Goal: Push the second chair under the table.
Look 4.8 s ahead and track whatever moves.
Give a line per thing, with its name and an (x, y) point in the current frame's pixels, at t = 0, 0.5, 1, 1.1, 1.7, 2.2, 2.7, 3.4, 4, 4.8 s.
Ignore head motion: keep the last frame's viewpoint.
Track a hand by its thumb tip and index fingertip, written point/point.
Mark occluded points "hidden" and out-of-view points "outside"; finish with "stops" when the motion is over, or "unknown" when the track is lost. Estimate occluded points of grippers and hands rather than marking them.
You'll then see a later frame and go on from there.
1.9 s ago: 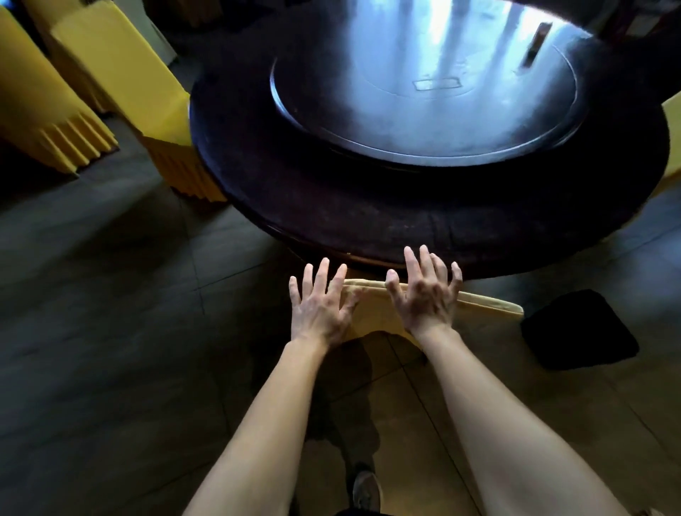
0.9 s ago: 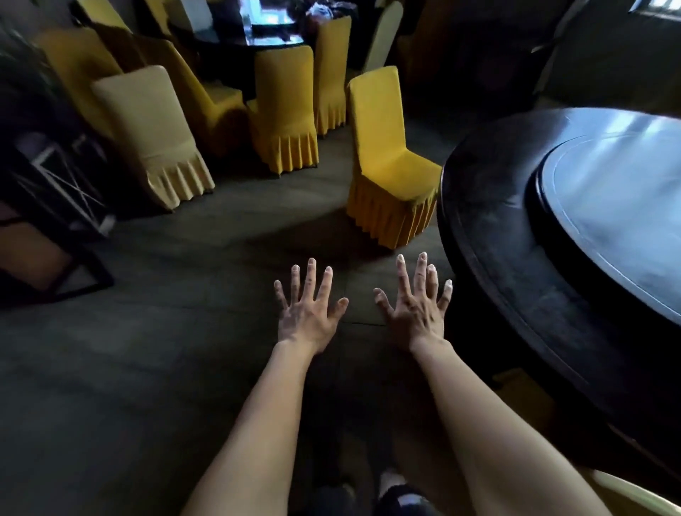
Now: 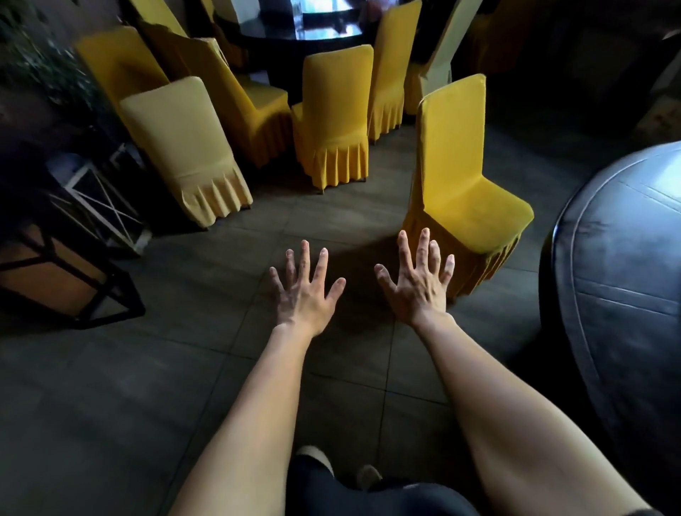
left hand: (341, 279)/(322, 248) (312, 185)/(302, 165) (315, 127)/(309, 113) (321, 118)/(315, 104) (350, 75)/(346, 64) (379, 42)/(380, 32) (427, 31)/(432, 25) (488, 51)/(507, 55) (459, 81)/(474, 92) (463, 86)/(474, 97)
right hand: (381, 266)/(406, 232) (348, 174)/(372, 155) (348, 118)/(370, 103) (354, 110)/(376, 95) (379, 71)/(399, 61) (405, 45)/(426, 39) (450, 46)/(472, 44) (488, 73)/(501, 85) (454, 86)/(454, 101) (456, 92)/(455, 107)

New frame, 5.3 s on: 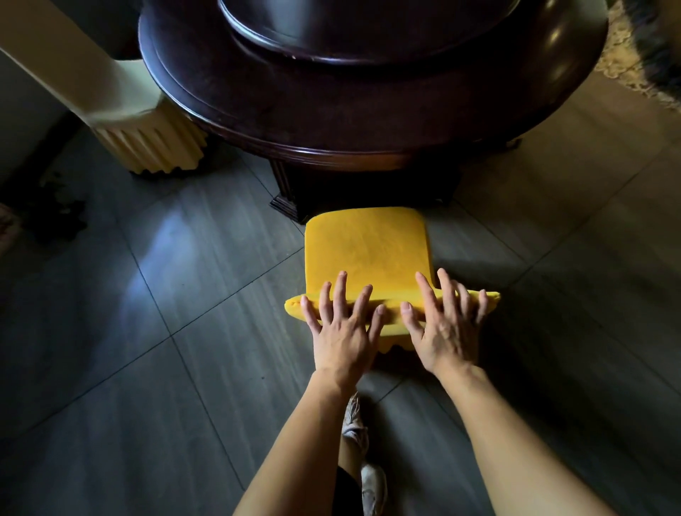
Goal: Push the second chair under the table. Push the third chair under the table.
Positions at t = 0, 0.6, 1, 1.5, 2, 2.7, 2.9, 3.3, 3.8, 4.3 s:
bright yellow covered chair: (375, 282) (376, 227) (386, 215) (399, 204) (417, 199) (405, 210) stops
left hand: (381, 310)/(366, 288) (367, 208)/(360, 195) (379, 171)/(371, 161) (398, 147)/(388, 139) (434, 141)/(419, 132) (336, 153)/(302, 139) (249, 176)/(209, 159) (23, 229)/outside outside outside
right hand: (408, 301)/(422, 277) (391, 210)/(405, 193) (401, 174)/(415, 158) (419, 148)/(432, 131) (452, 140)/(458, 119) (347, 130)/(350, 97) (266, 142)/(267, 103) (55, 205)/(47, 149) outside outside

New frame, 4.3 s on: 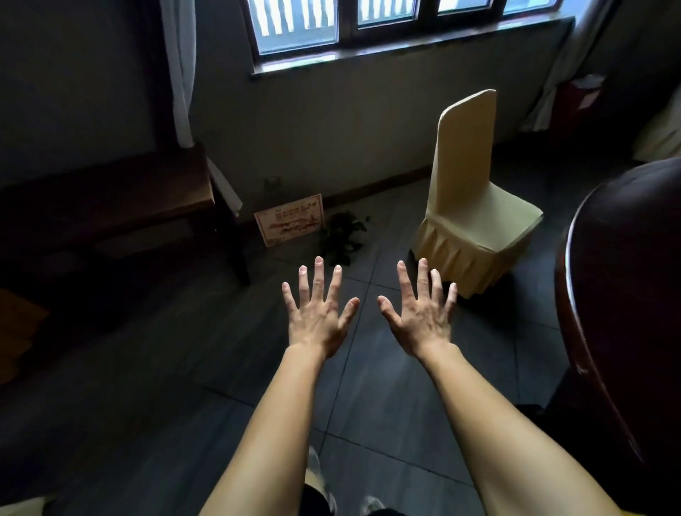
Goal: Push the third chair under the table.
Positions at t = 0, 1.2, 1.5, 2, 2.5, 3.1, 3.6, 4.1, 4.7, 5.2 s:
pale yellow covered chair: (473, 202) (473, 202) (473, 202) (473, 202) (473, 202) (473, 202) (473, 202) (471, 189) (485, 186) (493, 194)
left hand: (353, 299)/(334, 266) (356, 124)/(350, 112) (378, 111)/(373, 101) (408, 90)/(406, 86) (451, 88)/(454, 84) (494, 87)/(506, 92) (481, 94)/(494, 103) (475, 96)/(489, 102) (491, 101)/(502, 112) (477, 120)/(491, 127)
right hand: (383, 298)/(404, 264) (396, 125)/(416, 115) (411, 110)/(429, 101) (432, 103)/(449, 98) (456, 104)/(473, 100) (495, 89)/(511, 99) (475, 103)/(480, 114) (468, 100)/(474, 111) (485, 108)/(491, 119) (493, 125)/(498, 138)

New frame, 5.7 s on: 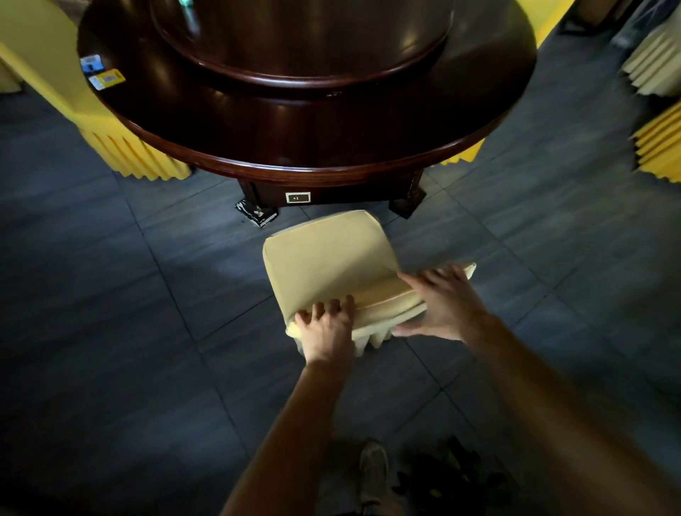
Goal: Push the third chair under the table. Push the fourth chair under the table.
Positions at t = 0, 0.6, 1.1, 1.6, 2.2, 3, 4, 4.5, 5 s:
pale yellow covered chair: (351, 287) (360, 283) (352, 263) (346, 223) (352, 195) (362, 195) stops
left hand: (342, 334)/(345, 297) (327, 304)/(336, 284) (362, 270)/(324, 225) (352, 198)/(324, 182) (359, 153)/(326, 149) (247, 141)/(220, 125) outside outside outside
right hand: (395, 324)/(406, 275) (384, 311)/(403, 284) (361, 260)/(386, 226) (355, 196)/(383, 172) (361, 155)/(379, 135) (271, 135)/(281, 110) outside/(2, 42) outside outside

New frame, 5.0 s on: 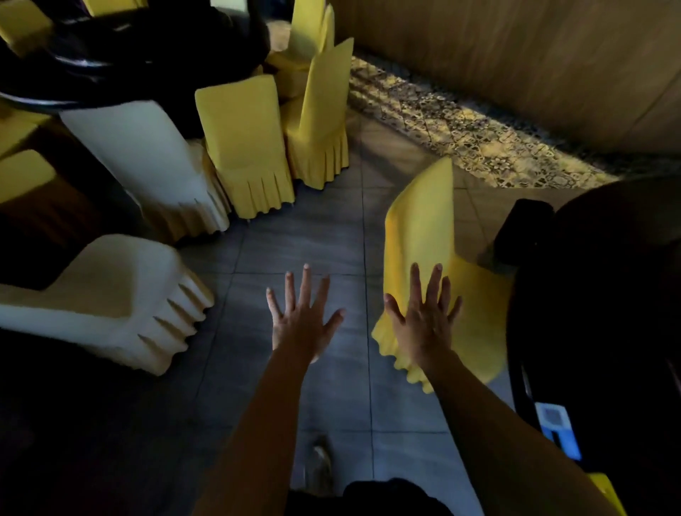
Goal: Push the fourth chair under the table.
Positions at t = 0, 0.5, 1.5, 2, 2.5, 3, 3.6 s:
yellow covered chair: (436, 277) (436, 277) (436, 277) (446, 254) (449, 257) (471, 279) (502, 297)
left hand: (344, 308)/(322, 272) (356, 197)/(347, 173) (427, 188)/(439, 199) (420, 181)/(436, 190) (427, 186)/(445, 194) (473, 212)/(493, 219) (524, 234)/(545, 240)
right hand: (389, 297)/(419, 266) (386, 207)/(412, 192) (407, 187)/(439, 205) (414, 183)/(424, 200) (423, 189)/(434, 205) (468, 217)/(486, 234) (525, 235)/(549, 252)

